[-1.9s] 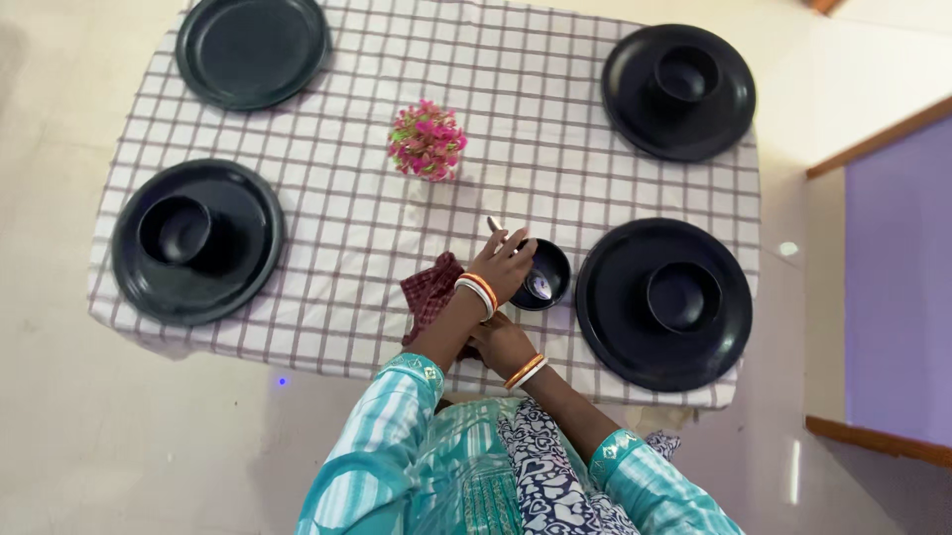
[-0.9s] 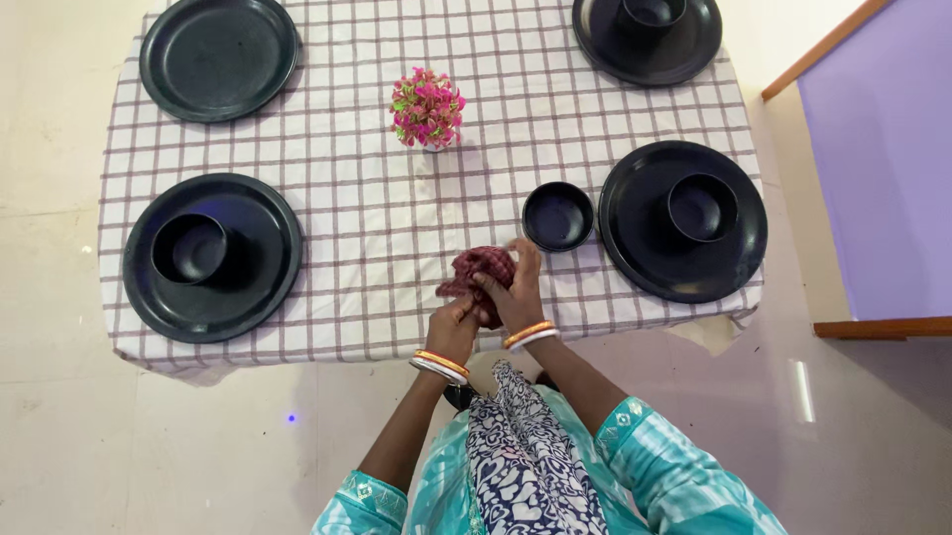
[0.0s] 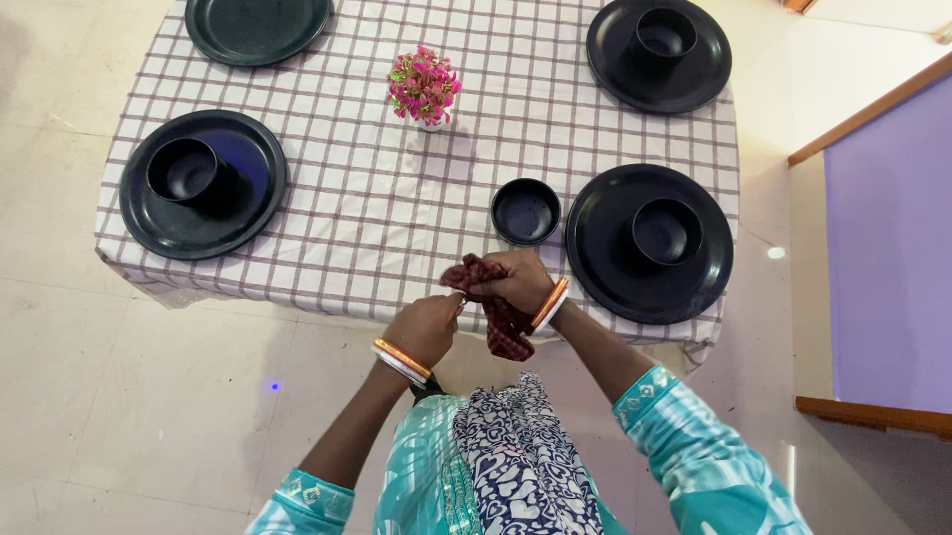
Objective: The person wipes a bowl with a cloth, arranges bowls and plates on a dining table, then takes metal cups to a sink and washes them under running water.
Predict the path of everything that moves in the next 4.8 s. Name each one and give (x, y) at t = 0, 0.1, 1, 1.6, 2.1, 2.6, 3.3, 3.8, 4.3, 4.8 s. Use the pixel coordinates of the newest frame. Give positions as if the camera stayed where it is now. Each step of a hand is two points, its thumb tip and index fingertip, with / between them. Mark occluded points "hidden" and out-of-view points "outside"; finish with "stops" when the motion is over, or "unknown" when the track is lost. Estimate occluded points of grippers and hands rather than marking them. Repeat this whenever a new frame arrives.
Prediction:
maroon checked cloth: (491, 302) (490, 299) (489, 265) (490, 267) (480, 265) (468, 303) (481, 324) (470, 276) (460, 261) (428, 275)
metal spoon: (463, 302) (470, 310) (493, 291) (471, 295) (469, 296) (478, 273) (464, 263) (477, 257) (447, 293) (417, 245)
metal spoon: (463, 302) (470, 309) (493, 291) (470, 295) (469, 296) (478, 273) (464, 263) (477, 257) (448, 294) (418, 245)
left hand: (453, 318)/(454, 312) (472, 314)/(475, 307) (490, 298)/(494, 305) (479, 298)/(481, 293) (474, 298)/(482, 284) (425, 279)/(475, 271) (445, 271)/(476, 261) (473, 292)/(474, 278) (449, 298)/(452, 279) (411, 270)/(417, 250)
right hand: (473, 289)/(478, 282) (473, 276)/(478, 275) (501, 245)/(500, 235) (490, 285)/(489, 258) (485, 273)/(488, 255) (478, 313)/(473, 290) (496, 347)/(485, 330) (476, 294)/(473, 263) (455, 260)/(462, 243) (419, 266)/(423, 258)

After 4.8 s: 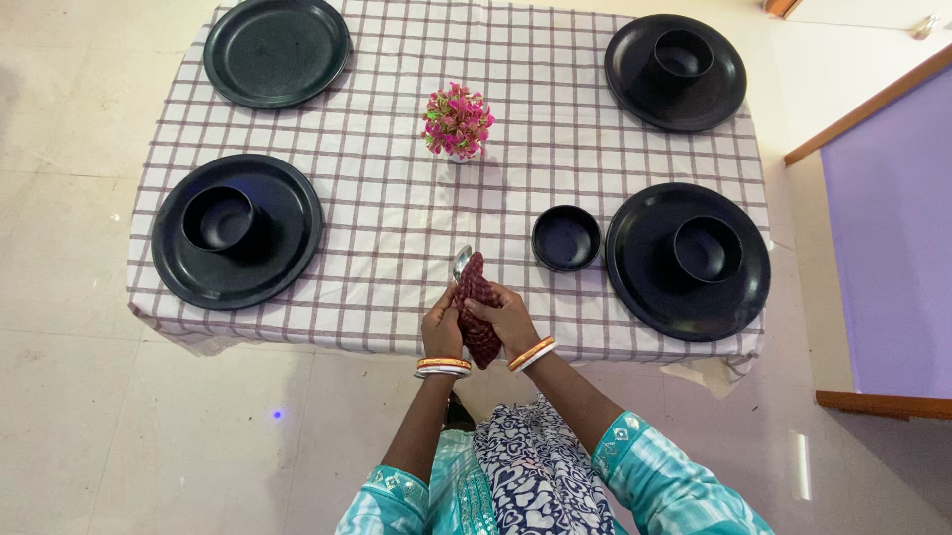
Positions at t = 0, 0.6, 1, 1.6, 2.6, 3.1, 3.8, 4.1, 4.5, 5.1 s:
maroon checked cloth: (478, 309) (468, 282) stops
small black bowl: (565, 238) (565, 238) (565, 238) (565, 238) (565, 238) (565, 238) (565, 238) (565, 238) (565, 238) (539, 241)
metal spoon: (458, 278) (469, 282) (598, 286) (700, 265) (719, 266) stops
metal spoon: (458, 278) (469, 282) (585, 292) (680, 265) (481, 314) (280, 308) (201, 226) (191, 223) (202, 219) (202, 219)
left hand: (454, 303)/(457, 283) (457, 287)/(478, 286) (581, 285)/(590, 303) (673, 271)/(676, 299) (474, 327)/(487, 328) (275, 312)/(284, 314) (197, 227)/(203, 232) (172, 221)/(166, 216) (256, 227)/(258, 228) (514, 268)/(525, 248)
right hand: (469, 302)/(469, 292) (486, 280)/(475, 277) (596, 287)/(590, 281) (707, 260)/(701, 252) (483, 302)/(486, 291) (295, 307)/(281, 286) (212, 227)/(211, 223) (211, 226)/(211, 216) (293, 240)/(297, 233) (531, 282)/(531, 272)

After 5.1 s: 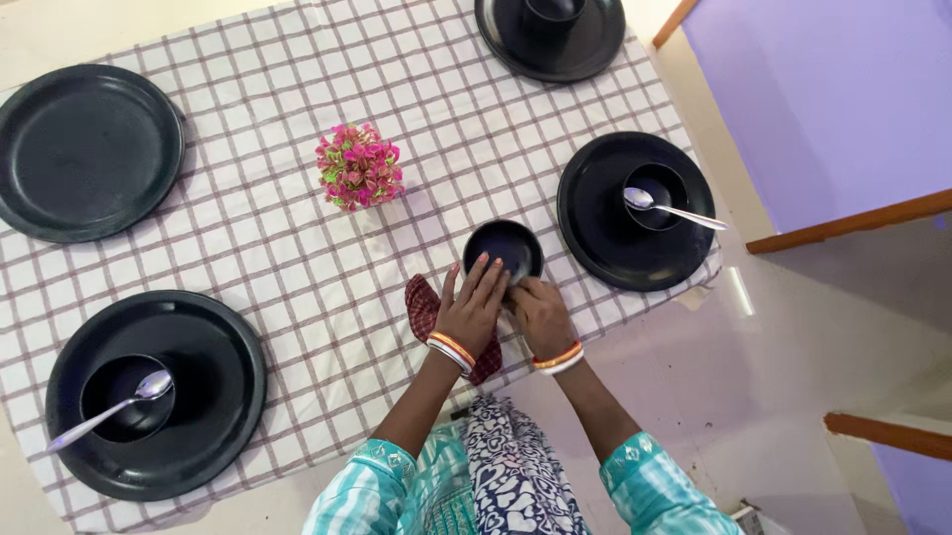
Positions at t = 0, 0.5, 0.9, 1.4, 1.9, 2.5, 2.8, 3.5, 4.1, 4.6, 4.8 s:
maroon checked cloth: (440, 324) (451, 333) (443, 357) outside (439, 533) (477, 511) (435, 534) (429, 516) (459, 471) (443, 512) outside
small black bowl: (503, 256) (392, 391) (405, 474) (422, 495) (439, 516) (441, 521) (413, 514) (408, 503) (458, 518) outside outside
left hand: (497, 302)/(499, 278) (415, 429)/(416, 425) (402, 506)/(398, 507) (383, 524)/(405, 521) outside/(445, 529) outside outside/(405, 522) outside/(392, 509) outside outside outside
right hand: (514, 301)/(509, 290) (469, 332)/(466, 305) (449, 372)/(441, 352) outside/(393, 532) outside/(426, 533) (442, 518)/(423, 525) outside outside/(422, 502) (449, 495)/(434, 498) outside/(427, 525) outside

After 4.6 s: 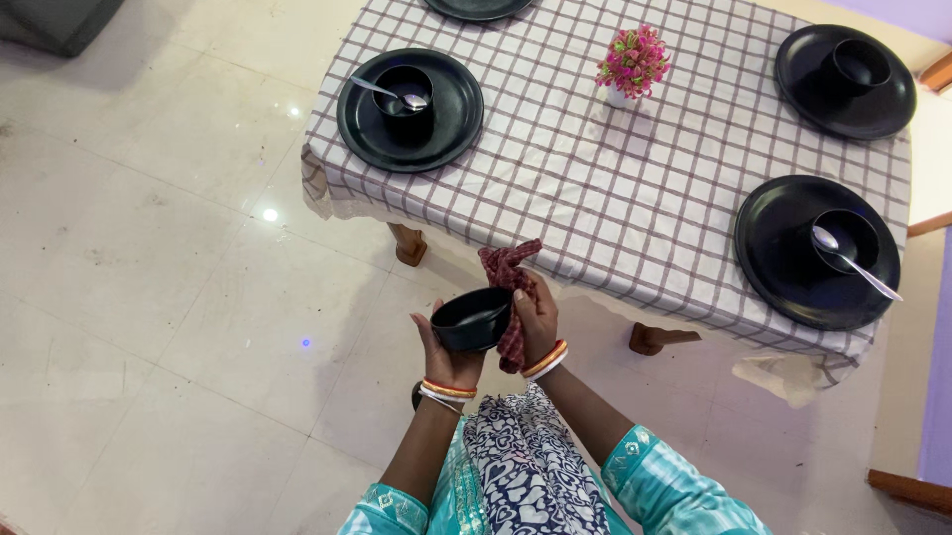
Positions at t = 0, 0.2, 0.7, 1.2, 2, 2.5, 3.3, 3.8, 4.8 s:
maroon checked cloth: (510, 293) (489, 322) (462, 334) (455, 337) (495, 338) (501, 357) (539, 357) (372, 341) (163, 250)
small black bowl: (473, 320) (449, 329) (425, 340) (429, 355) (449, 322) (478, 346) (479, 345) (347, 328) (174, 239)
left hand: (409, 316)/(450, 298) (384, 327)/(440, 305) (380, 323)/(437, 313) (404, 318)/(439, 304) (449, 322)/(441, 284) (453, 321)/(474, 307) (477, 340)/(468, 304) (349, 321)/(341, 303) (134, 245)/(176, 235)
right hand: (517, 296)/(507, 272) (493, 328)/(490, 305) (469, 345)/(460, 320) (449, 377)/(435, 370) (482, 321)/(462, 307) (517, 371)/(498, 369) (542, 348)/(514, 317) (367, 336)/(364, 302) (181, 257)/(183, 234)

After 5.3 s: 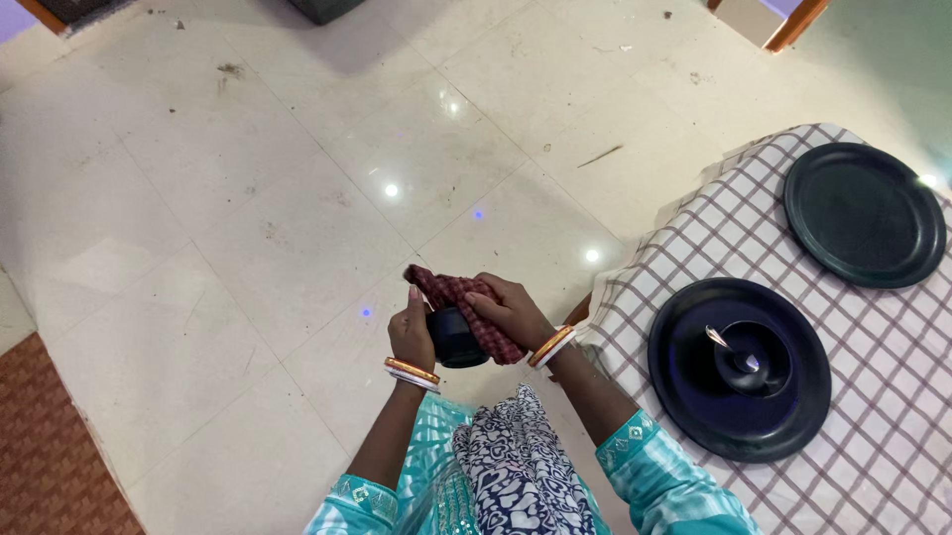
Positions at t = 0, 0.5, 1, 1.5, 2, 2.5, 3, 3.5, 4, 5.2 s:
maroon checked cloth: (469, 309) (455, 158) (481, 106) (610, 67) (676, 43) (714, 43) (763, 207) (826, 188) (826, 188) (814, 197)
small black bowl: (457, 336) (424, 200) (455, 136) (591, 63) (639, 71) (726, 27) (764, 146) (817, 164) (869, 202) (880, 201)
left hand: (412, 290)/(424, 330) (371, 135)/(380, 184) (450, 84)/(447, 139) (575, 39)/(602, 58) (651, 46)/(659, 75) (730, 27)/(749, 35) (788, 131)/(779, 159) (832, 164)/(821, 188) (868, 183)/(866, 202) (782, 185)/(781, 199)
right hand: (468, 300)/(465, 298) (483, 164)/(450, 155) (495, 103)/(492, 124) (625, 80)/(616, 93) (635, 75)/(632, 66) (715, 53)/(724, 60) (750, 215)/(763, 237) (782, 135)/(850, 187) (835, 181)/(919, 208) (733, 220)/(755, 238)

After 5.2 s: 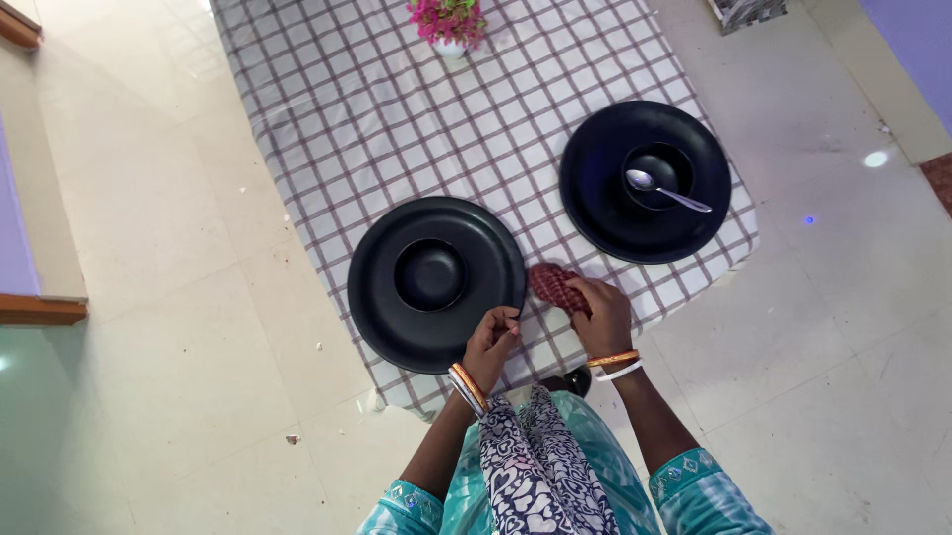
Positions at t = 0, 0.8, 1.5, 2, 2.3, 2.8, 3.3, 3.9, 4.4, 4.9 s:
maroon checked cloth: (558, 288) outside outside outside outside outside outside outside outside outside
left hand: (515, 329)/(516, 315) (825, 280)/(834, 278) outside outside outside outside outside outside outside outside
right hand: (579, 308)/(572, 281) (935, 276)/(891, 256) outside outside outside outside outside outside outside outside

